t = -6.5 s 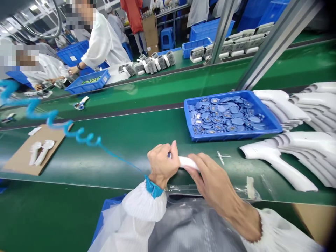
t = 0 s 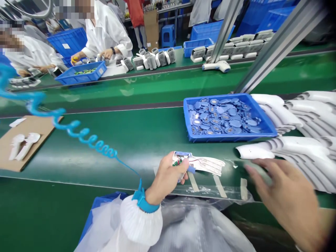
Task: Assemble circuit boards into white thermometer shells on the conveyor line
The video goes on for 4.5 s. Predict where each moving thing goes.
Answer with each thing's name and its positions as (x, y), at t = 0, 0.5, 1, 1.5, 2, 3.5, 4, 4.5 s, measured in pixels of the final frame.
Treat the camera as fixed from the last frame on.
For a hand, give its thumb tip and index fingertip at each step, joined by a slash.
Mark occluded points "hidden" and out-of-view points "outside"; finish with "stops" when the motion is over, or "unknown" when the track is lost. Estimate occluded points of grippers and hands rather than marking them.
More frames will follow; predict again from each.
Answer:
thermometer body with circuit board: (195, 165) (197, 169) (187, 169) (192, 165) (195, 164) (186, 172) (169, 157) (163, 148)
white thermometer half shell: (257, 151) (235, 164) (209, 179) (216, 163) (233, 157) (186, 168) hidden hidden
small blue oval cap: hidden hidden hidden hidden hidden hidden (196, 118) (201, 123)
left hand: (191, 158)/(187, 163) (190, 159)/(190, 168) (184, 153)/(195, 165) (196, 178)/(193, 158) (198, 168)/(194, 162) (197, 179)/(190, 171) (166, 163)/(163, 156) (169, 147)/(167, 145)

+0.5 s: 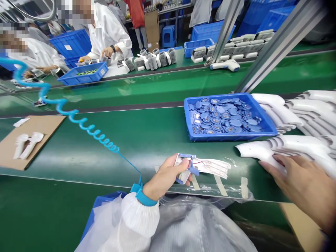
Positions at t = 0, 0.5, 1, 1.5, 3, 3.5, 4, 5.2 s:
thermometer body with circuit board: (198, 167) (188, 167) (192, 164) (198, 162) (191, 168) (171, 155) (165, 147) (189, 162)
white thermometer half shell: (237, 162) (210, 176) (217, 161) (235, 155) (187, 166) hidden hidden hidden
small blue oval cap: hidden hidden hidden hidden hidden (197, 116) (202, 121) hidden
left hand: (191, 157)/(191, 166) (185, 151)/(196, 163) (198, 176)/(194, 156) (199, 166)/(195, 160) (198, 176)/(191, 169) (168, 161)/(164, 154) (170, 145)/(169, 144) (190, 157)/(185, 159)

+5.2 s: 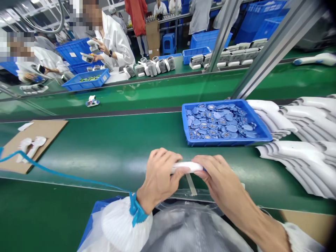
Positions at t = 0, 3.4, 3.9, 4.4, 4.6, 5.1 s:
thermometer body with circuit board: (187, 167) (171, 76) stops
thermometer body with circuit board: (93, 102) (93, 102) (93, 102) (137, 89) (141, 89) (209, 162)

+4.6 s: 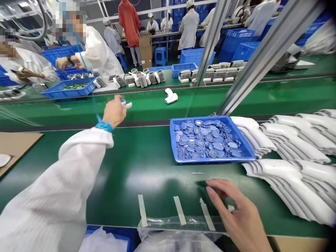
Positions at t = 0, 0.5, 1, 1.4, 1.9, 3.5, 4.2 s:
thermometer body with circuit board: (125, 105) (196, 190) (184, 204) (174, 191) (184, 195) (173, 202) (189, 211)
white thermometer half shell: (281, 170) (281, 170) (281, 170) (281, 170) (281, 170) (210, 196) (188, 211)
left hand: (124, 107)/(121, 100) (172, 211)/(171, 193) (187, 213)/(190, 208) (177, 206)/(169, 182) (184, 210)/(179, 190) (167, 182)/(184, 195) (188, 231)/(178, 199)
right hand: (208, 189)/(206, 185) (185, 196)/(175, 191) (198, 206)/(195, 207) (207, 177)/(210, 177) (214, 204)/(210, 200) (229, 218)/(222, 206) (193, 229)/(194, 220)

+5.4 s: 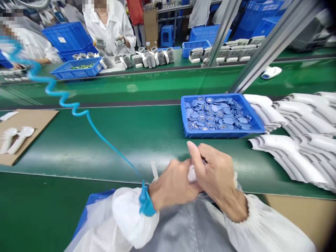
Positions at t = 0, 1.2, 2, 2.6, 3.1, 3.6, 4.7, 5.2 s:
thermometer body with circuit board: (192, 174) (207, 169) (213, 167) (170, 149) (163, 146) (182, 158) (193, 153) (188, 163)
white thermometer half shell: (192, 174) (207, 166) (213, 165) hidden hidden hidden hidden hidden
small blue oval cap: hidden hidden hidden (191, 115) (196, 125) (194, 141) hidden hidden
left hand: (202, 178)/(199, 173) (216, 177)/(211, 170) (216, 174)/(210, 168) (162, 153)/(162, 148) (167, 137)/(167, 142) (188, 149)/(187, 154) (193, 156)/(190, 153) (180, 143)/(175, 155)
right hand: (189, 143)/(202, 165) (210, 141)/(215, 164) (219, 142)/(213, 159) (191, 117)/(190, 115) (199, 126)/(193, 124) (199, 143)/(193, 139) (204, 153)/(197, 149) (193, 165)/(190, 166)

